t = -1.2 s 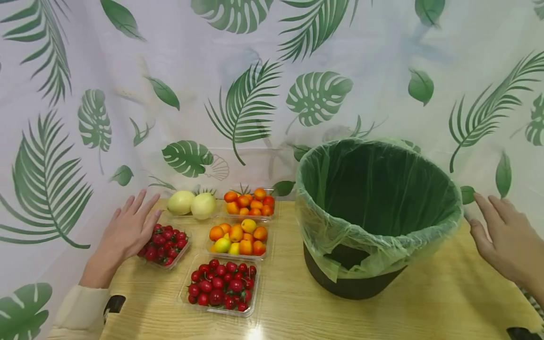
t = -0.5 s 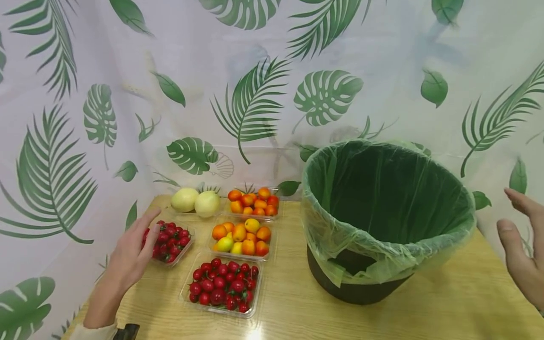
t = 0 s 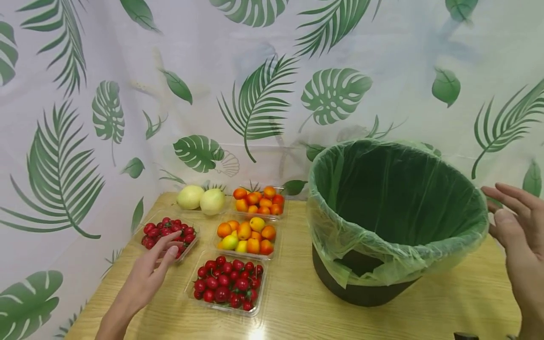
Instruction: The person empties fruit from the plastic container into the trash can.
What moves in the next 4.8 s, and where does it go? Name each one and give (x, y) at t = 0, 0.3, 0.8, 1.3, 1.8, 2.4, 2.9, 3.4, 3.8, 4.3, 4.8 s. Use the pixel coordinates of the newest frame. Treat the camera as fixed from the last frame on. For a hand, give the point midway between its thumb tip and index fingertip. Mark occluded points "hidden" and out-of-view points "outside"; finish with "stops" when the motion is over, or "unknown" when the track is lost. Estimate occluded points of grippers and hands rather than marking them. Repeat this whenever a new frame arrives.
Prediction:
clear plastic cherry container: (227, 284) (227, 284) (227, 284) (227, 283) (229, 285) (229, 288) (233, 286) (234, 250) (235, 223) (235, 205) (248, 190)
black trash can with green liner: (392, 219) (392, 219) (391, 220) (411, 224) (422, 223) (421, 220) (422, 222) (410, 215) (402, 209) stops
left hand: (195, 234) (207, 243) (215, 255) (216, 260) (216, 264) (215, 266) (215, 260) (213, 238) (211, 218) (213, 201) (223, 187)
right hand: (488, 195) (469, 198) (463, 203) (490, 205) (505, 206) (502, 204) (501, 211) (488, 200) (479, 194) stops

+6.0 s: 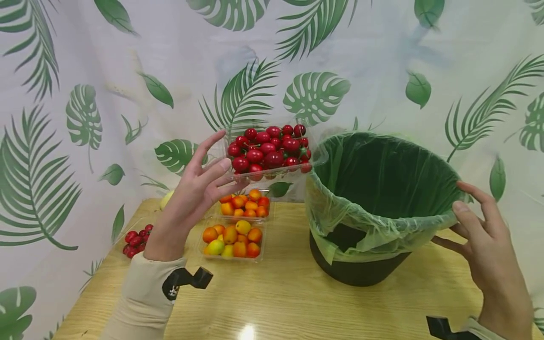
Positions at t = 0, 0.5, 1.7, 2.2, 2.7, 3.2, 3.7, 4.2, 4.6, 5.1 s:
clear plastic cherry container: (269, 152) (293, 135) (336, 141) (339, 145) (339, 144) (339, 142) stops
left hand: (237, 149) (264, 133) (317, 133) (326, 135) (327, 136) (330, 140) (331, 141) (334, 143) stops

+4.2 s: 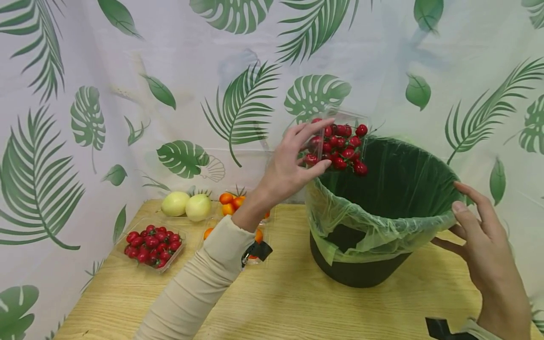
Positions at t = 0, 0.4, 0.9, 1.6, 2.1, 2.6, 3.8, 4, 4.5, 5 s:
clear plastic cherry container: (338, 143) (339, 141) (339, 140) (338, 139) (338, 138) (336, 138) (326, 134) (313, 136) (286, 156) (260, 174)
left hand: (335, 144) (337, 145) (337, 145) (338, 145) (338, 146) (338, 148) (316, 143) (295, 144) (258, 164) (231, 182)

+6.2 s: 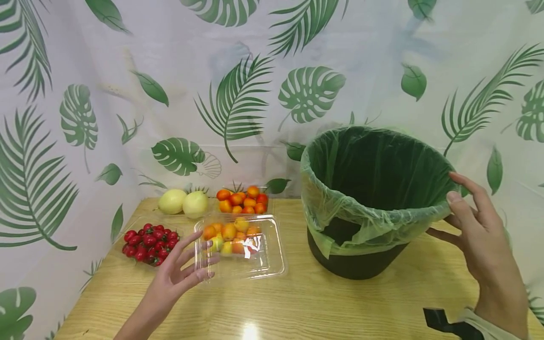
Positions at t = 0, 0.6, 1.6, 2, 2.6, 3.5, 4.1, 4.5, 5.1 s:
clear plastic cherry container: (240, 247) (240, 283) (235, 297) (224, 294) stops
left hand: (216, 244) (216, 265) (213, 272) (208, 268) (184, 260) (136, 242) (143, 238) (142, 240) (143, 234)

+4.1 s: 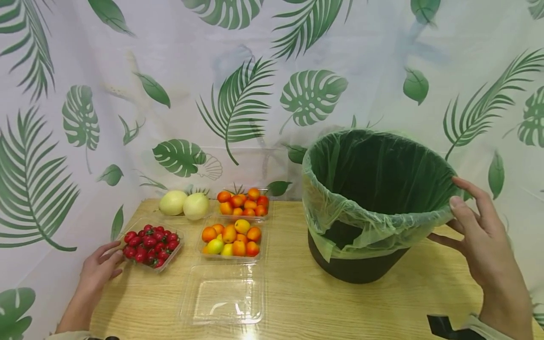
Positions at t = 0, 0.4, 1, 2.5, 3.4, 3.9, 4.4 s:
clear plastic container of red cherry tomatoes: (150, 246) (149, 249) (149, 251) (147, 239) (162, 205) (179, 191) (193, 180)
left hand: (143, 239) (142, 241) (143, 236) (131, 237) (143, 208) (159, 196) (172, 186)

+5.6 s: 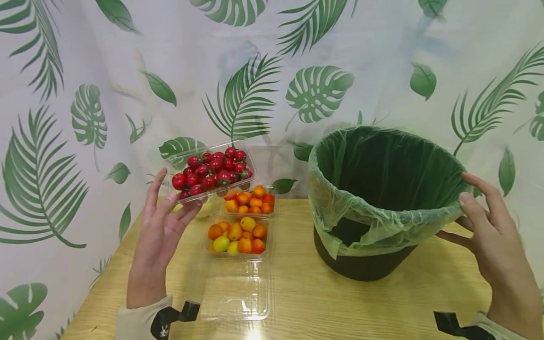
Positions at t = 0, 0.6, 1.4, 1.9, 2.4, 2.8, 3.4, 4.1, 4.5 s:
clear plastic container of red cherry tomatoes: (212, 172) (226, 176) (251, 162) (274, 153) (295, 145) (309, 137) (326, 137) (330, 141) (330, 141)
left hand: (188, 180) (197, 181) (222, 167) (242, 153) (260, 144) (273, 135) (299, 133) (313, 137) (317, 141)

